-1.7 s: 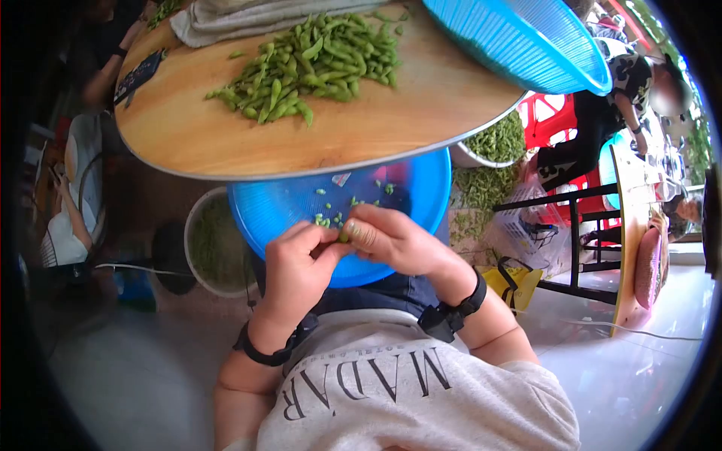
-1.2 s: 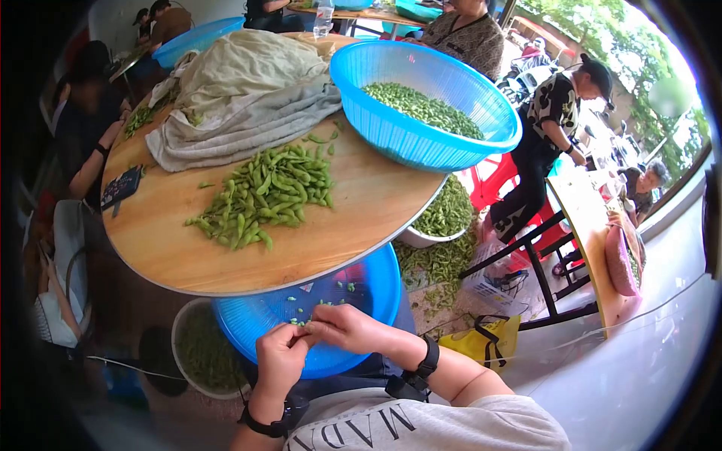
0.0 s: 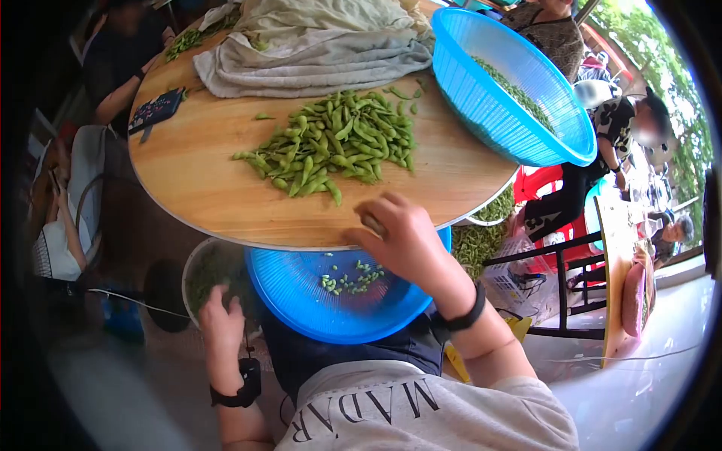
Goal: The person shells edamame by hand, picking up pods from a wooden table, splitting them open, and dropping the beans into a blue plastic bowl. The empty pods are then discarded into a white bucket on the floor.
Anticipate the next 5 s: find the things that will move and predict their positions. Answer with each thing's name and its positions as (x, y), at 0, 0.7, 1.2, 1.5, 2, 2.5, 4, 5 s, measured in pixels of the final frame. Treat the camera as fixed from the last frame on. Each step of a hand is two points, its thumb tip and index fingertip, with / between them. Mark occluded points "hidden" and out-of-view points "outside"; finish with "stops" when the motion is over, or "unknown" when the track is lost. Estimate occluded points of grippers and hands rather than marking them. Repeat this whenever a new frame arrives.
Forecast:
green edamame pod: hidden (333, 261) (364, 295) (366, 294) (360, 289) (357, 291) hidden hidden
green edamame pod: (335, 194) (335, 194) (335, 194) (335, 194) (335, 194) (335, 194) (315, 258) (361, 302)
left hand: (232, 299)/(224, 287) (344, 275)/(345, 260) (363, 306)/(360, 295) (365, 302)/(363, 294) (353, 280)/(363, 290) (355, 297)/(359, 299) (317, 271)/(322, 257) (361, 307)/(359, 300)
right hand: (357, 235)/(367, 229) (369, 265)/(364, 266) (374, 281)/(372, 304) (373, 282)/(377, 302) (369, 291)/(374, 295) (369, 294)/(367, 280) (325, 269)/(329, 271) (367, 294)/(368, 308)

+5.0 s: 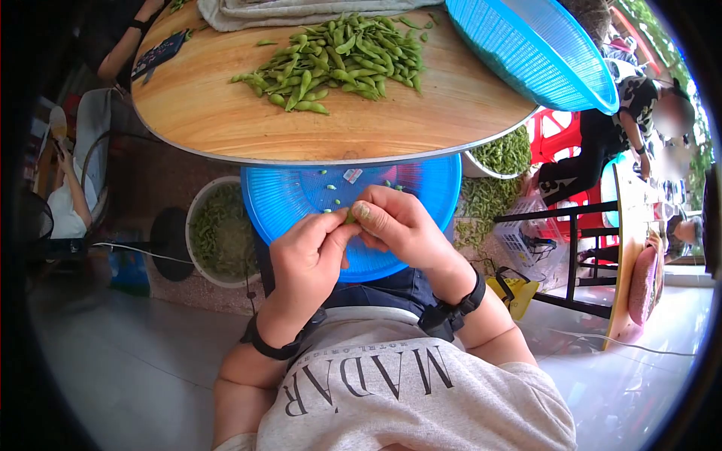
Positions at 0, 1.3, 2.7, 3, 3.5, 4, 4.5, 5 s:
green edamame pod: (351, 216) (333, 222) hidden hidden hidden hidden hidden hidden
green edamame pod: (311, 107) (311, 107) (314, 188) (348, 205) stops
left hand: (352, 225)/(350, 217) (331, 223)/(335, 220) (311, 196)/(314, 185) (348, 222)/(339, 210) (349, 219)/(351, 220) (352, 227)/(350, 218) (350, 222)/(350, 213) (344, 216)/(346, 212)
right hand: (358, 207)/(359, 227) (369, 214)/(367, 200) (343, 180)/(339, 193) (364, 190)/(351, 220) (362, 205)/(363, 225) (363, 211)/(359, 211) stops

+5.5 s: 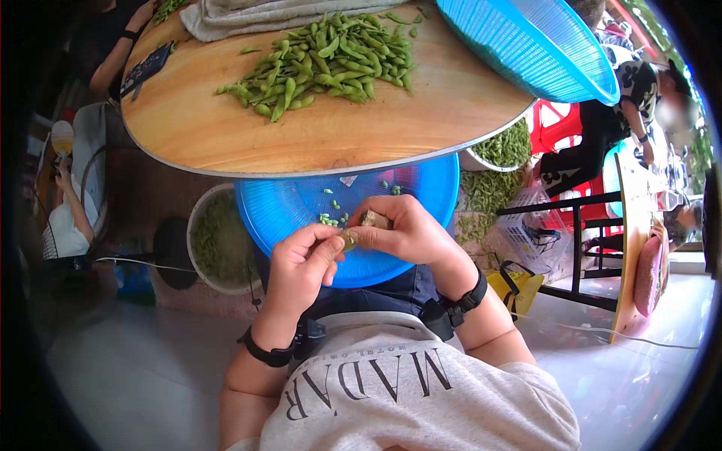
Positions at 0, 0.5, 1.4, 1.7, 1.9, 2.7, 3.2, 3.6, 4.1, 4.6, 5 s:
green edamame pod: hidden hidden hidden (292, 166) (314, 197) (344, 229) (343, 227) (342, 231) (297, 232) hidden hidden
left hand: (340, 239)/(344, 239) (332, 233)/(335, 237) (219, 221)/(223, 223) (283, 179)/(295, 172) (312, 205)/(318, 197) (341, 236)/(338, 226) (336, 233)/(334, 225) (328, 226)/(334, 227) (300, 235)/(299, 225) (246, 206)/(255, 194) (289, 183)/(298, 169)
right hand: (353, 236)/(354, 231) (349, 236)/(352, 219) (291, 84)/(306, 76) (297, 157)/(295, 155) (322, 192)/(321, 188) (348, 209)/(354, 237) (345, 205)/(353, 235) (348, 228)/(355, 241) (379, 234)/(373, 215) (287, 119)/(295, 102) (328, 178)/(329, 182)

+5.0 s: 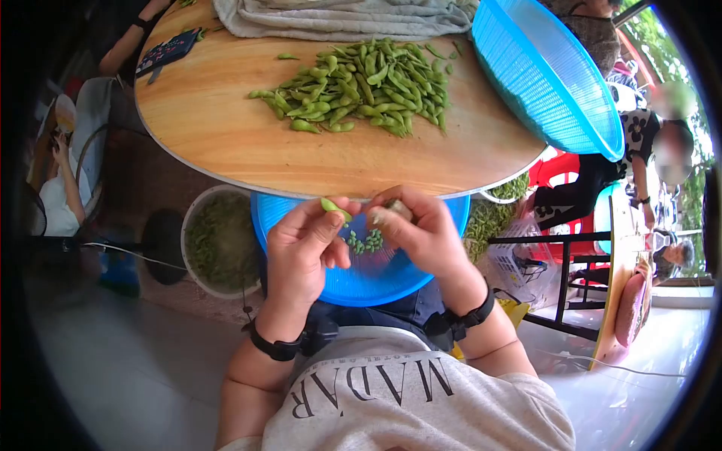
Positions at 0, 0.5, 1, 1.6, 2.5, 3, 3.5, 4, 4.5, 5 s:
green edamame pod: (335, 210) (379, 256) (380, 251) (368, 262) hidden hidden hidden hidden hidden hidden
thin green edamame pod: hidden hidden hidden hidden hidden (325, 176) (290, 182) (259, 188) (199, 219) (173, 267)
green edamame pod: hidden hidden hidden hidden hidden hidden (316, 164) (279, 176) (225, 188) (199, 228)
left hand: (337, 213)/(344, 198) (373, 264)/(377, 250) (377, 260)/(381, 257) (363, 262)/(366, 260) (251, 206)/(250, 194) (279, 163)/(280, 149) (290, 181)/(297, 170) (271, 192)/(274, 172) (225, 202)/(222, 185) (194, 245)/(193, 234)
right hand: (375, 212)/(372, 214) (385, 242)/(384, 268) (385, 254)/(390, 269) (378, 267)/(382, 252) (390, 131)/(390, 132) (354, 196)/(355, 185) (351, 137)/(365, 126) (350, 113)/(356, 102) (367, 110)/(367, 112) (230, 235)/(232, 227)

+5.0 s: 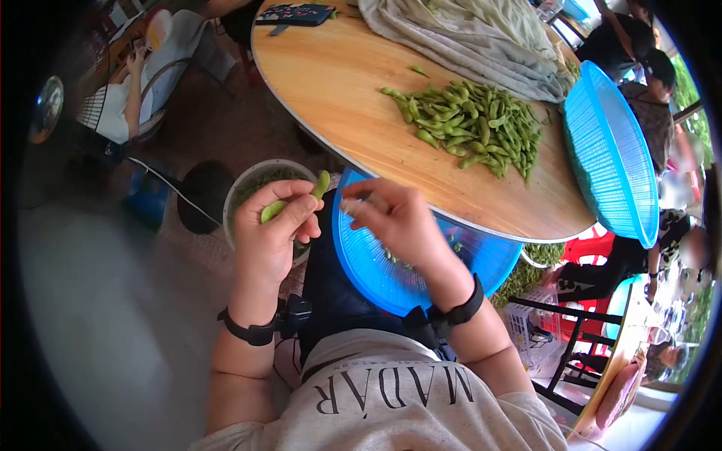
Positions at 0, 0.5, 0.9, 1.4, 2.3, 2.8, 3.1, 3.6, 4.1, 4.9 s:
thin green edamame pod: (273, 210) (384, 274) (423, 282) (433, 266) hidden hidden hidden hidden hidden hidden
green edamame pod: (322, 184) (424, 251) (461, 269) (452, 268) (448, 270) (443, 267) (442, 265) (430, 262) (421, 269) hidden
green edamame pod: hidden (472, 161) (472, 161) (472, 161) (472, 161) (472, 161) (472, 161) (472, 161) (472, 161) (468, 189)
left hand: (310, 198)/(310, 188) (418, 258)/(423, 248) (452, 271)/(454, 267) (440, 264)/(454, 237) (445, 266)/(448, 270) (440, 259)/(444, 265) (441, 264)/(445, 262) (428, 258)/(425, 248) (416, 255)/(419, 253) (466, 197)/(471, 190)
right hand: (350, 203)/(349, 197) (454, 235)/(433, 262) (477, 259)/(460, 282) (469, 253)/(458, 277) (457, 267)/(456, 278) (454, 269)/(448, 278) (453, 269)/(457, 257) (438, 270)/(443, 259) (439, 270)/(436, 259) (497, 186)/(490, 179)

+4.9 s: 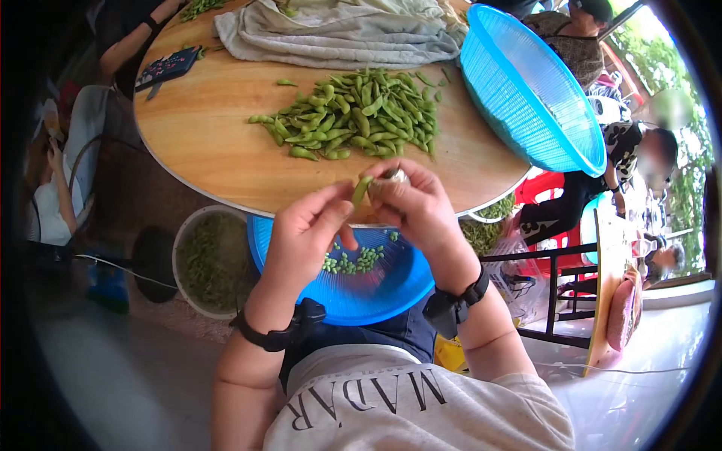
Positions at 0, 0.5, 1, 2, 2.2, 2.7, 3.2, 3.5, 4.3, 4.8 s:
green edamame pod: (361, 191) (367, 258) (373, 266) (356, 259) (361, 261) (351, 267) hidden hidden hidden hidden
green edamame pod: (302, 153) (302, 153) (302, 153) (302, 153) (302, 153) (302, 153) (305, 156) (348, 244) (378, 273) (370, 274)
left hand: (347, 208)/(353, 196) (372, 276)/(367, 261) (381, 283)/(377, 274) (355, 270)/(363, 272) (354, 276)/(364, 268) (345, 267)/(345, 262) (229, 253)/(224, 236) (337, 254)/(338, 237) (375, 287)/(374, 283) (356, 274)/(359, 280)
right hand: (378, 184)/(370, 177) (393, 247)/(376, 277) (400, 263)/(390, 287) (383, 266)/(384, 260) (367, 278)/(372, 254) (392, 256)/(394, 243) (352, 169)/(352, 161) (365, 247)/(360, 238) (395, 264)/(390, 284) (386, 275)/(384, 285)

